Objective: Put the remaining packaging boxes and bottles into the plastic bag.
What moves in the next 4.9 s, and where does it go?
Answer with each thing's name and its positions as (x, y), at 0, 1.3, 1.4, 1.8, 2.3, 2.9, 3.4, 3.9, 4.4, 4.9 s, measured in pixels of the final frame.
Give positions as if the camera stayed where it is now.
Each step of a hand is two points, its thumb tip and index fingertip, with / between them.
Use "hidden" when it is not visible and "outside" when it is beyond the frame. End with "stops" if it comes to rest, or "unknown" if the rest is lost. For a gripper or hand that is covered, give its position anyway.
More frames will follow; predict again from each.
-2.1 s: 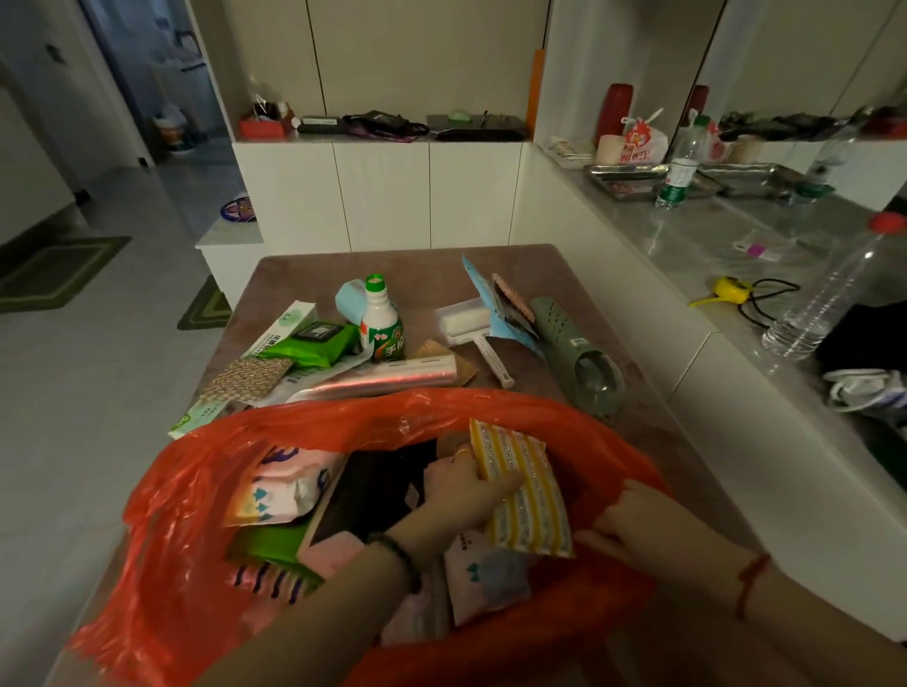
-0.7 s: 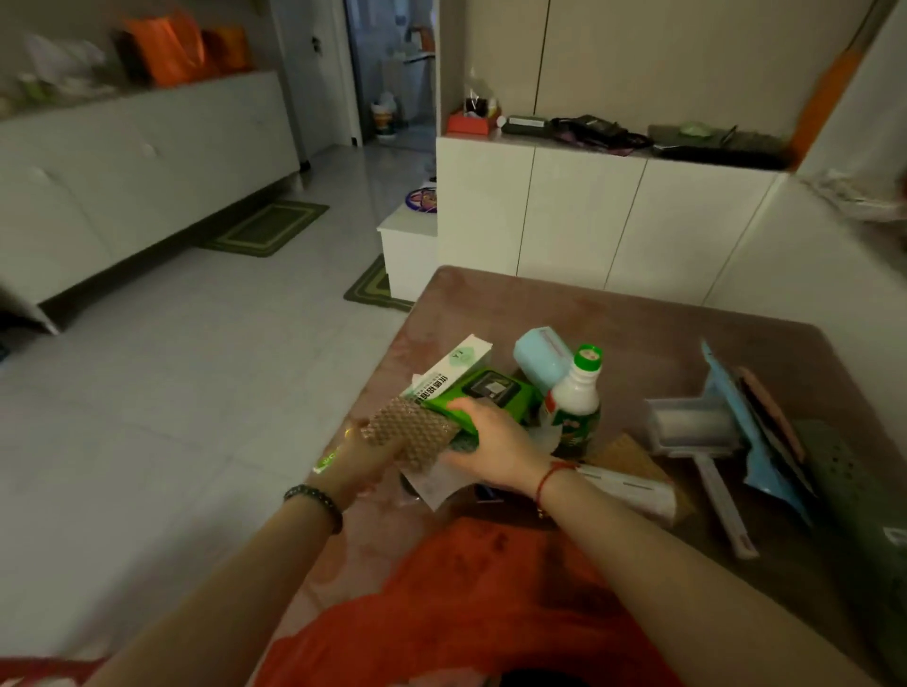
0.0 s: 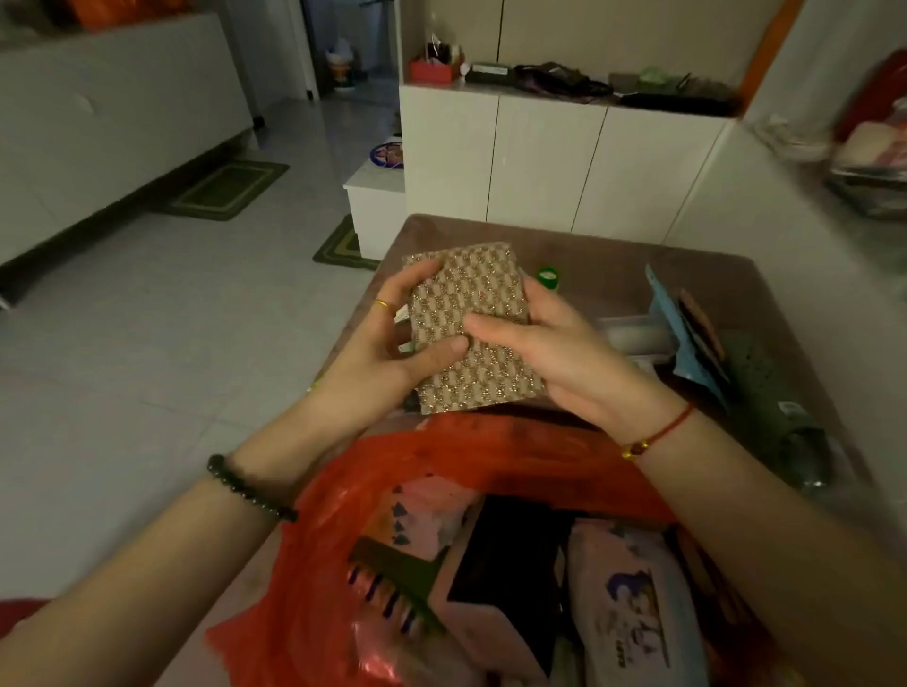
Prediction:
red plastic bag: (489, 559) (489, 559) (489, 559) (489, 559) (489, 559) (514, 601) (545, 597) (492, 494) stops
brown woven scouring sponge: (473, 327) (399, 613) (399, 613) (399, 613) (399, 613) (399, 613) (399, 613) hidden hidden hidden
green wet wipes pack: (456, 324) (456, 324) (456, 324) (462, 324) (456, 266) (731, 612) (618, 599) (620, 561) stops
white printed flat pouch: (441, 365) (441, 365) (441, 365) (441, 365) (441, 365) (441, 365) (441, 365) (451, 357) (455, 374) (414, 365)
left hand: (472, 341)/(445, 255) (326, 352)/(325, 357) (361, 318)/(364, 320) (438, 316)/(426, 316) (427, 240)/(472, 262) (572, 533)/(550, 431) (521, 464)/(522, 463) (427, 356)/(386, 344) (457, 386)/(429, 356) (386, 329)/(404, 321)
right hand: (453, 321)/(463, 282) (482, 361)/(481, 338) (485, 321)/(493, 314) (465, 339)/(472, 343) (499, 269)/(486, 252) outside/(696, 546) (616, 579)/(623, 548) (509, 350)/(514, 360) (469, 363)/(462, 361) (456, 295)/(442, 305)

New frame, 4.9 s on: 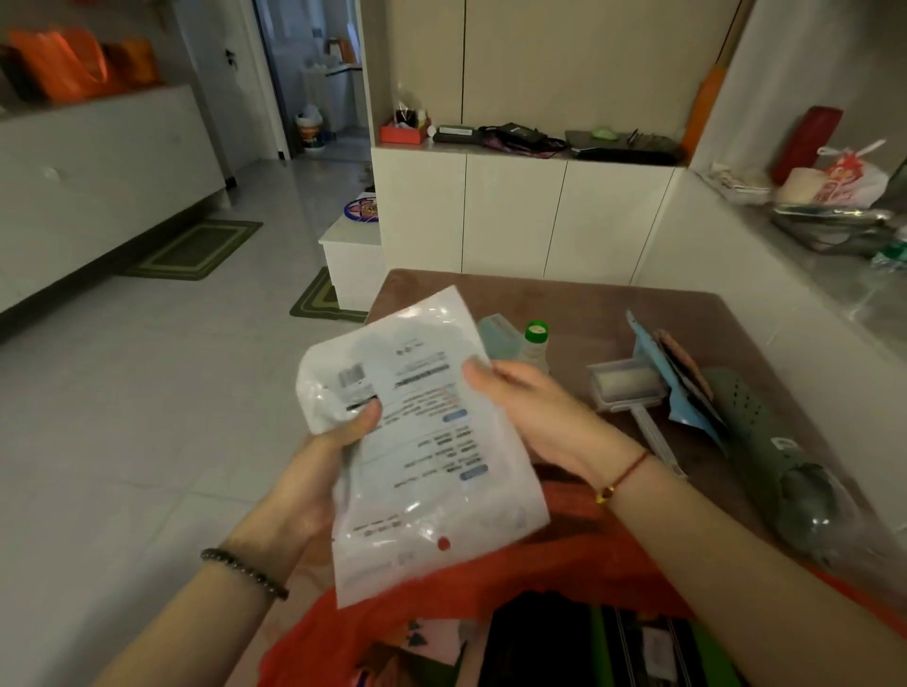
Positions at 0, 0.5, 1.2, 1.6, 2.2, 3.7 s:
white printed flat pouch: (418, 442) (325, 462) (393, 490) (333, 469) (337, 492) (321, 480)
packaged black oval pad: hidden (433, 401) (335, 376) (255, 403) (278, 420) (195, 413)
packaged black oval pad: (454, 388) (454, 388) (454, 388) (433, 413) (431, 403) (279, 410)
packaged pink round drain cover: hidden (459, 379) (459, 379) (459, 379) (459, 379) (428, 404)
left hand: (388, 408)/(403, 394) (302, 427)/(309, 427) (350, 389)/(361, 387) (266, 406)/(268, 404) (283, 423)/(282, 421) (265, 407)/(262, 413)
right hand: (459, 370)/(444, 378) (448, 427)/(453, 403) (350, 425)/(346, 417) (440, 427)/(482, 404) (442, 400)/(442, 398) (456, 442)/(484, 426)

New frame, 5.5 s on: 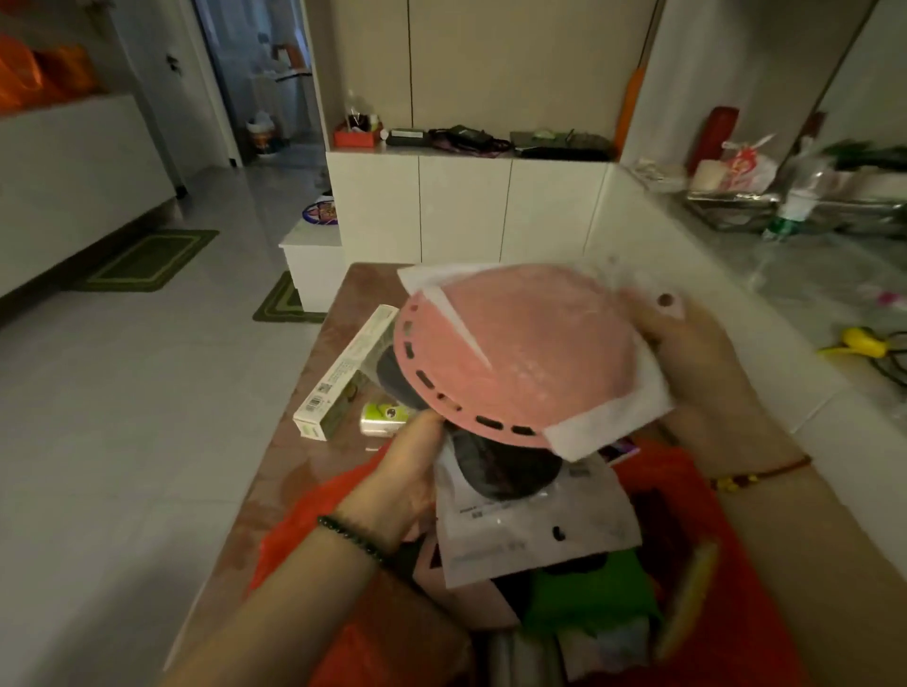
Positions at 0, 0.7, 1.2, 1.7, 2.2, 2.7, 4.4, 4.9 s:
red plastic bag: (524, 588) (524, 588) (544, 565) (534, 555) (504, 569) (507, 514) (507, 574) (528, 570)
white printed flat pouch: (531, 517) (614, 671) outside (493, 515) (510, 541) stops
packaged black oval pad: (503, 470) (604, 610) outside hidden hidden hidden hidden hidden
packaged pink round drain cover: (527, 354) (573, 481) (412, 571) (520, 451) (566, 496) stops
plastic wrap roll with green label: (388, 419) (388, 419) (388, 419) (388, 419) (388, 419) (388, 419) (435, 569) outside
left hand: (475, 402)/(506, 407) (488, 438)/(468, 444) (352, 420)/(352, 421) (376, 405)/(381, 406) (365, 537)/(355, 541) (399, 361)/(397, 337) outside outside
right hand: (611, 291)/(603, 280) (628, 529)/(623, 519) (476, 571)/(460, 537) (550, 484)/(549, 468) (575, 458)/(556, 404) (529, 351)/(526, 327) outside/(482, 611) outside/(509, 625)

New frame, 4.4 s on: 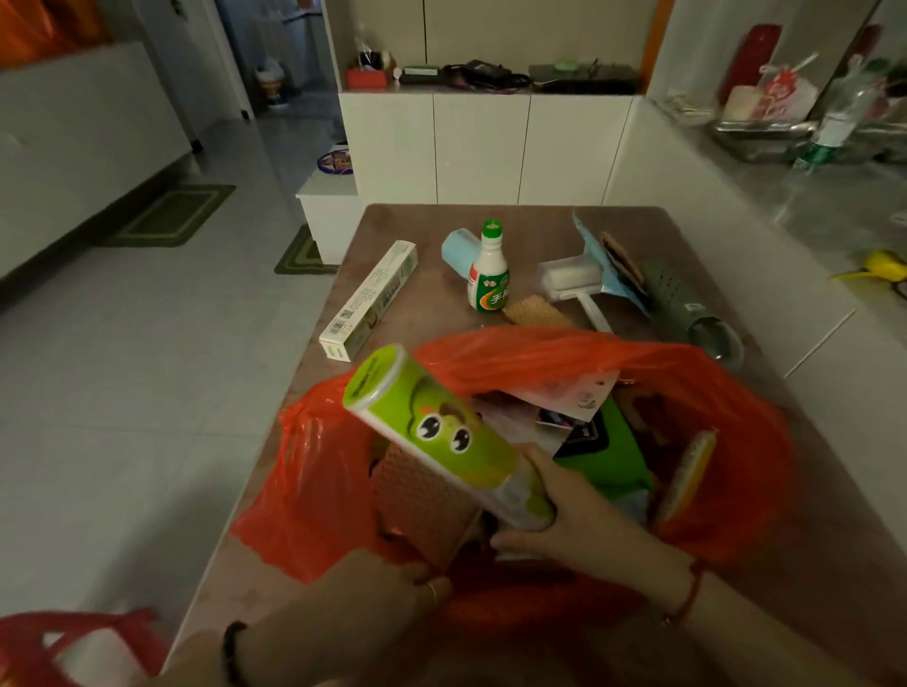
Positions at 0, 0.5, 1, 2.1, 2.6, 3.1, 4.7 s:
red plastic bag: (517, 475) (536, 472) (539, 460) (513, 477) (518, 450) (518, 450) (511, 470)
plastic wrap roll with green label: (451, 436) (503, 565) (556, 545) (521, 554) hidden hidden hidden
blue package bundled with pink sponge: (609, 265) (609, 265) (609, 265) (609, 265) (610, 255) (617, 281) (621, 471)
left hand: (412, 621)/(419, 614) (360, 604)/(372, 583) (346, 521)/(363, 500) unknown
right hand: (489, 540)/(492, 471) (543, 587)/(517, 499) (596, 613)/(575, 554) (715, 329)/(673, 336) (605, 280)/(633, 246) (614, 270)/(624, 252) (765, 368)/(743, 358)

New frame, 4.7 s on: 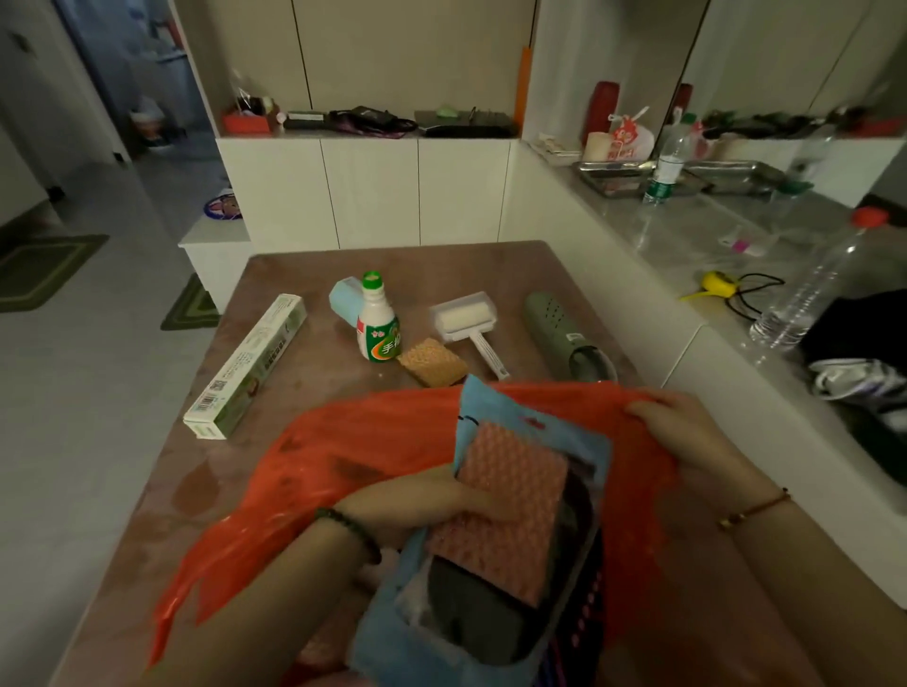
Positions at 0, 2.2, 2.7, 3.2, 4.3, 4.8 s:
red plastic bag: (425, 524) hidden (427, 502) (427, 502) (431, 528) (456, 527)
blue package bundled with pink sponge: (489, 545) (483, 430) (483, 430) hidden hidden hidden
golden woven scouring sponge: (434, 363) (434, 363) (434, 363) (434, 363) (327, 461) (314, 600)

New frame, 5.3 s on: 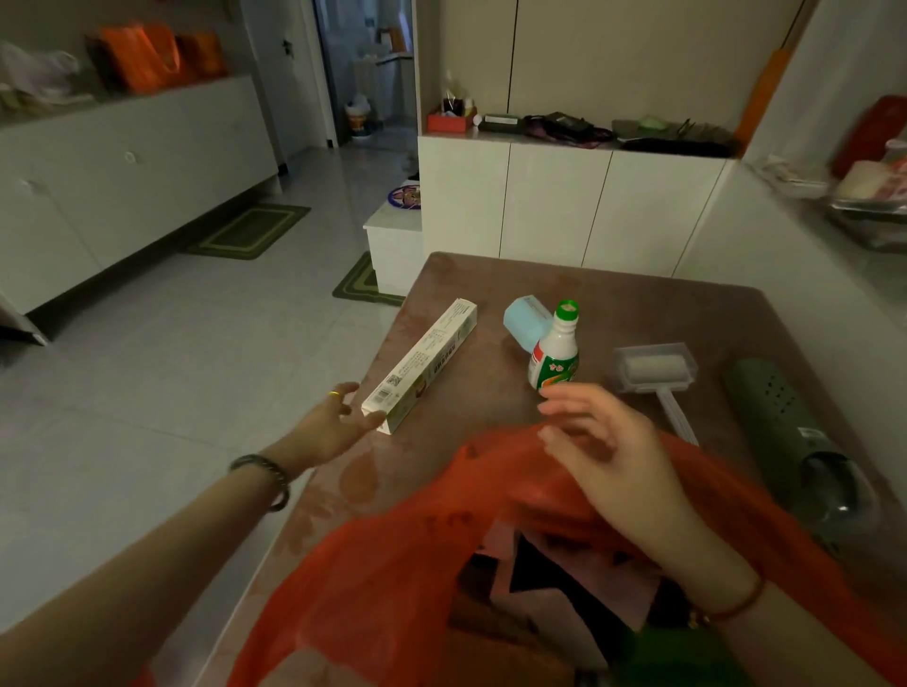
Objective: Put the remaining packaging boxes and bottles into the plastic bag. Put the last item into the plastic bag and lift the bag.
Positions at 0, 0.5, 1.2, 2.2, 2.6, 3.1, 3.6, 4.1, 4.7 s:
red plastic bag: (539, 574) (539, 574) (539, 574) (566, 577) (555, 595) (552, 573) (552, 573) (552, 573) (554, 595)
long white and green box: (421, 364) (425, 360) (802, 548) outside outside outside stops
white bottle with green cap: (556, 350) (556, 350) (556, 350) (556, 350) (556, 350) (556, 350) (558, 354) (639, 359) outside
left hand: (384, 410)/(359, 384) (407, 405)/(383, 391) (543, 658)/(563, 498) (387, 581)/(383, 583) (390, 633)/(381, 614) (569, 451)/(521, 378) (574, 353)/(544, 317) (658, 423)/(628, 318) (672, 535)/(723, 492)
right hand: (537, 436)/(531, 402) (568, 431)/(560, 394) outside outside outside (779, 492)/(799, 453) (559, 343)/(559, 290) (673, 332)/(707, 311) outside

